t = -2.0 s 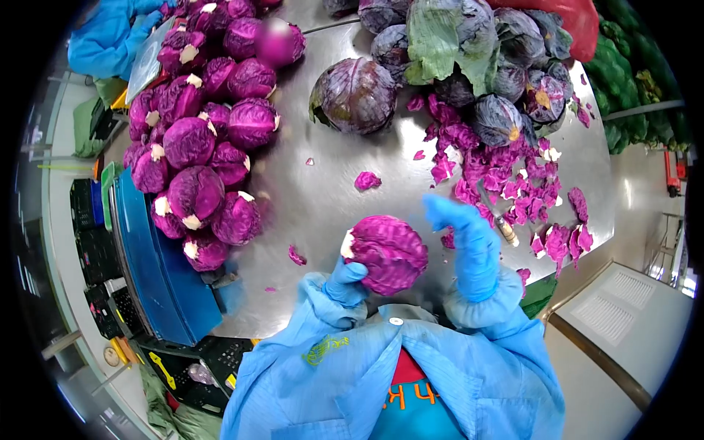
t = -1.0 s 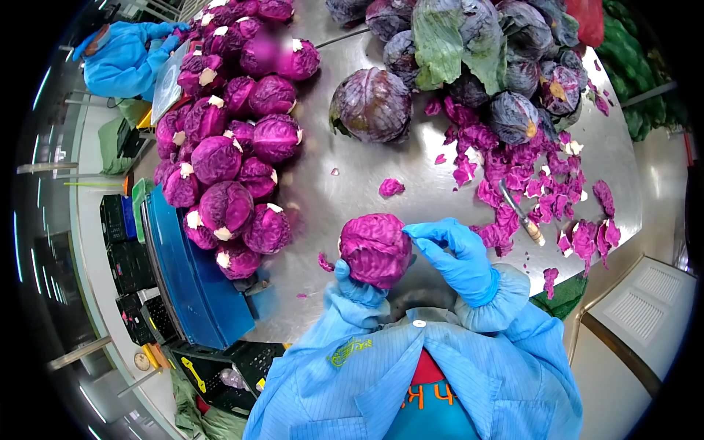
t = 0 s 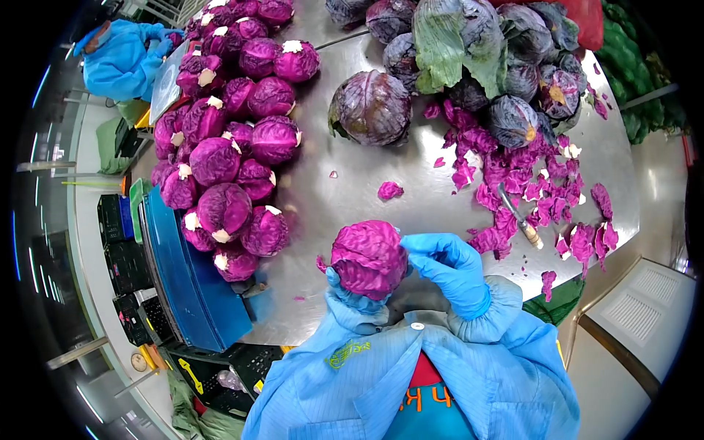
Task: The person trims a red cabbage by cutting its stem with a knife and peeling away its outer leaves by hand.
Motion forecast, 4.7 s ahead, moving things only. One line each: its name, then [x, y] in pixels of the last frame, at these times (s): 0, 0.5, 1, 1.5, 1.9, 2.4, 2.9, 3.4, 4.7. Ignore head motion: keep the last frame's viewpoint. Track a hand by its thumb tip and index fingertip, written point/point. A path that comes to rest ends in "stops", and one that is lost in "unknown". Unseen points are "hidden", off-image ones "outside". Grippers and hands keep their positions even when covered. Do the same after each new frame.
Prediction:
peeled red cabbage: [368, 258] [368, 263] [368, 260] [366, 250] [375, 253] [362, 252] [365, 245] [380, 246] [385, 250]
left hand: [332, 270]/[371, 238] [345, 266]/[374, 232] [344, 287]/[370, 235] [321, 258]/[370, 224] [340, 266]/[372, 231] [344, 278]/[357, 232] [344, 262]/[352, 224] [365, 258]/[375, 226] [380, 258]/[375, 227]
right hand: [415, 263]/[414, 244] [416, 271]/[411, 256] [409, 274]/[414, 258] [418, 259]/[420, 241] [406, 259]/[409, 235] [401, 256]/[400, 248] [415, 245]/[419, 213] [414, 241]/[413, 227] [413, 238]/[412, 224]

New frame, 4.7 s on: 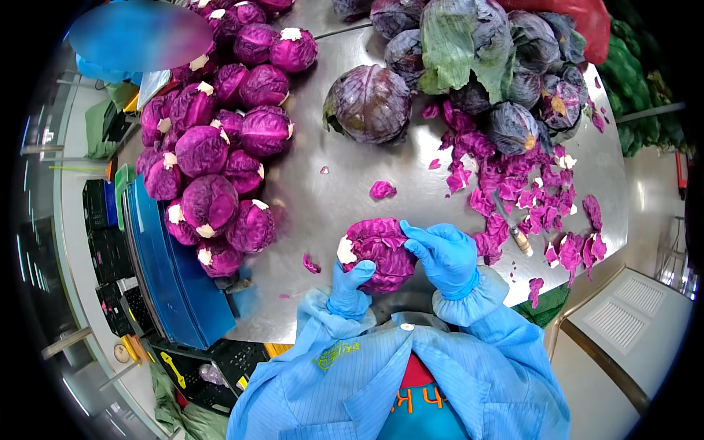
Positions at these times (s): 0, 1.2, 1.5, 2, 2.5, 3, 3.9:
peeled red cabbage: [378, 254] [383, 259] [388, 259] [388, 260] [386, 261] [385, 264] [387, 272]
left hand: [374, 263]/[368, 228] [384, 267]/[373, 236] [379, 265]/[382, 232] [385, 265]/[381, 233] [385, 266]/[376, 238] [384, 272]/[376, 239] [369, 287]/[387, 248]
right hand: [408, 243]/[408, 229] [405, 257]/[404, 226] [411, 263]/[409, 229] [413, 243]/[409, 228] [412, 242]/[410, 228] [413, 246]/[414, 228] [430, 259]/[428, 217]

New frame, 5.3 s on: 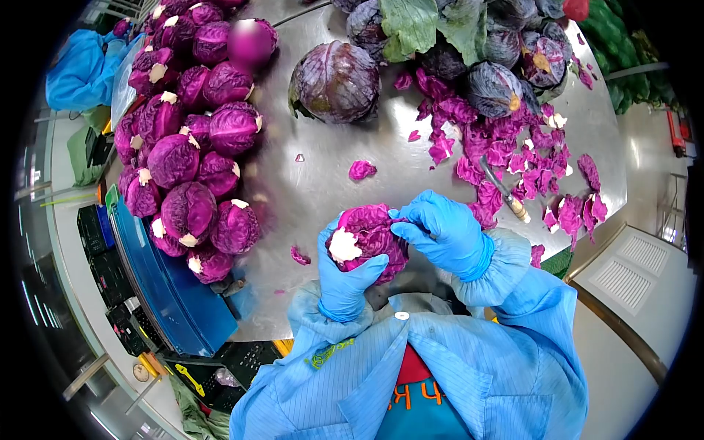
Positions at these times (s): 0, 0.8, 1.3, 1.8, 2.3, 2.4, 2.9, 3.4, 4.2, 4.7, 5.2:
peeled red cabbage: [368, 243] [363, 254] [363, 248] [351, 234] [401, 243] [402, 242] [404, 237] [403, 233] [405, 231] [408, 233] [391, 251]
curved knife with wooden handle: [506, 194] [506, 194] [506, 194] [504, 185] [450, 238] [432, 243] [424, 251] [411, 244] [421, 238] [407, 212] [530, 157]
left hand: [384, 261]/[347, 220] [321, 261]/[364, 226] [332, 255]/[359, 219] [311, 233]/[361, 215] [418, 269]/[378, 220] [416, 267]/[378, 218] [423, 261]/[378, 216] [420, 259]/[383, 215] [422, 251]/[385, 212] [424, 245]/[394, 207] [408, 275]/[375, 228]
right hand: [394, 232]/[397, 217] [418, 223]/[408, 205] [397, 240]/[392, 221] [508, 202]/[513, 183] [446, 245]/[442, 236] [434, 258]/[436, 251] [429, 264]/[439, 255] [420, 252]/[431, 248] [419, 251]/[436, 246] [410, 241]/[410, 220] [524, 181]/[533, 157]

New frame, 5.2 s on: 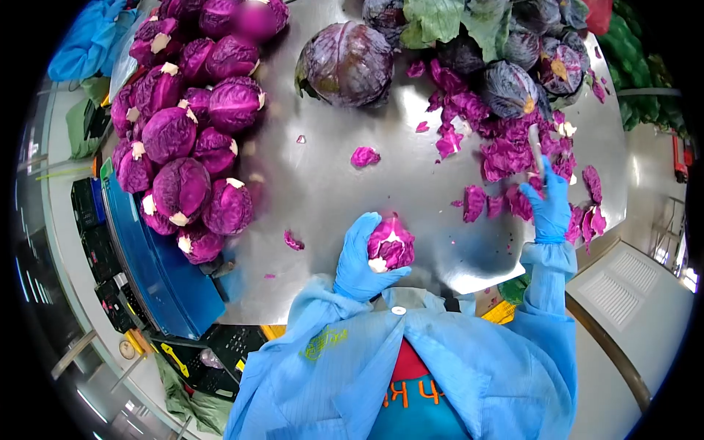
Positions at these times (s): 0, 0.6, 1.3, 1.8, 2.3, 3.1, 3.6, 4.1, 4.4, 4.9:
peeled red cabbage: [391, 244] [392, 240] [398, 237] [398, 236] [380, 226] [394, 229] [396, 236] [386, 231] [388, 228] [393, 238]
curved knife with wooden handle: [539, 163] [417, 230] [440, 216] [423, 214] [448, 218] [411, 213] [417, 229] [413, 208] [410, 216] [430, 211]
left hand: [406, 270]/[376, 220] [409, 277]/[360, 203] [411, 255]/[378, 209] [409, 256]/[379, 209] [397, 259]/[351, 195] [409, 254]/[374, 202] [407, 260]/[386, 207] [400, 260]/[372, 201] [402, 256]/[374, 198] [399, 265]/[382, 194]
right hand: [531, 185]/[543, 163] [401, 256]/[413, 215] [434, 239]/[426, 226] [407, 235]/[408, 212] [428, 218]/[429, 207] [407, 232]/[403, 214] [418, 237]/[413, 214] [401, 231]/[403, 209] [406, 224]/[405, 211] [409, 225]/[414, 197]

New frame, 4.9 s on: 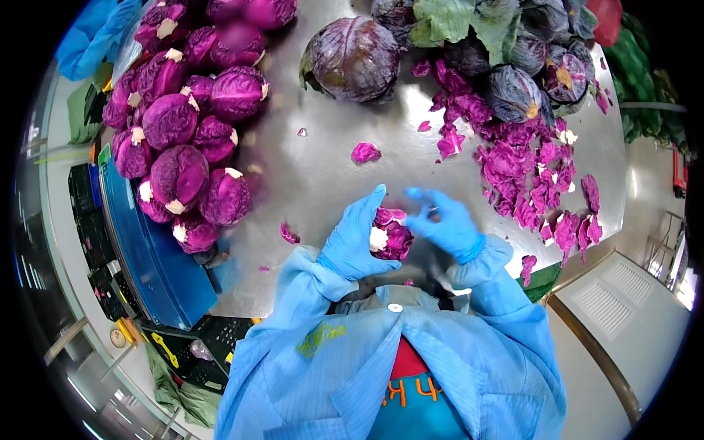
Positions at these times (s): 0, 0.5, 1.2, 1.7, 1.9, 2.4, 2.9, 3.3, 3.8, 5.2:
peeled red cabbage: [391, 235] [393, 235] [398, 235] [402, 237] [402, 237] [381, 244] [368, 247] [367, 252] [379, 257] [380, 261]
curved knife with wooden handle: [430, 209] [404, 195] [395, 206] [409, 197] [411, 196] [484, 185] [402, 224] [394, 237] [454, 244] [415, 222]
left hand: [396, 263]/[382, 190] [395, 261]/[383, 184] [400, 263]/[390, 189] [400, 264]/[396, 194] [401, 262]/[399, 193] [386, 272]/[377, 208] [379, 271]/[350, 217] [377, 276]/[351, 225] [390, 296]/[368, 221] [388, 297]/[368, 225]
right hand: [407, 223]/[413, 195] [397, 220]/[398, 210] [404, 218]/[403, 208] [401, 222]/[404, 207] [403, 215]/[403, 208] [470, 177]/[469, 165] [389, 245]/[385, 221] [393, 253]/[392, 224] [421, 256]/[422, 242] [407, 263]/[410, 241]

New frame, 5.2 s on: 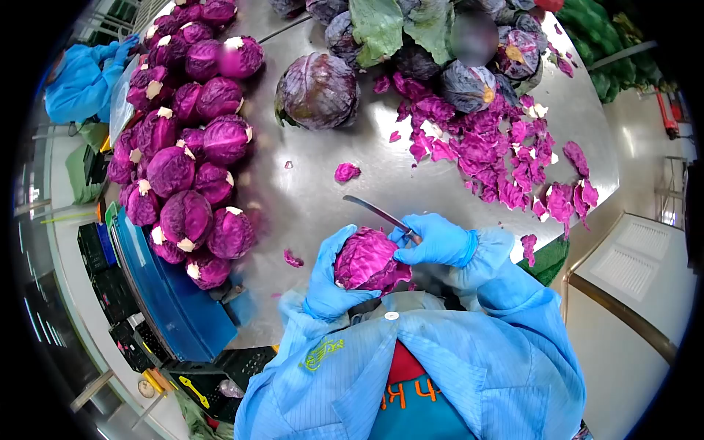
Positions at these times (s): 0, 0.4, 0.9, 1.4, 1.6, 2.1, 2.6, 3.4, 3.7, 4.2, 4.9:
peeled red cabbage: [368, 262] [369, 265] [358, 250] [364, 259] [373, 271] [375, 275] [375, 292] [371, 270] [374, 272] [377, 273] [374, 261]
curved knife with wooden handle: [396, 222] [397, 239] [410, 218] [442, 218] [380, 229] [382, 246] [454, 194] [397, 247] [401, 229] [428, 230] [413, 219]
left hand: [382, 294]/[352, 232] [382, 295]/[349, 237] [375, 281]/[339, 221] [373, 284]/[349, 221] [385, 293]/[367, 228] [378, 297]/[372, 234] [373, 325]/[375, 256] [378, 299]/[367, 235] [378, 303]/[370, 237] [380, 307]/[370, 240] [389, 295]/[366, 236]
right hand: [395, 260]/[396, 241] [399, 244]/[395, 233] [397, 247]/[386, 227] [412, 233]/[409, 187] [387, 269]/[378, 246] [389, 255]/[382, 243] [434, 197]/[430, 178] [398, 261]/[385, 244] [398, 268]/[389, 250] [406, 225]/[406, 214] [402, 252]/[392, 236]

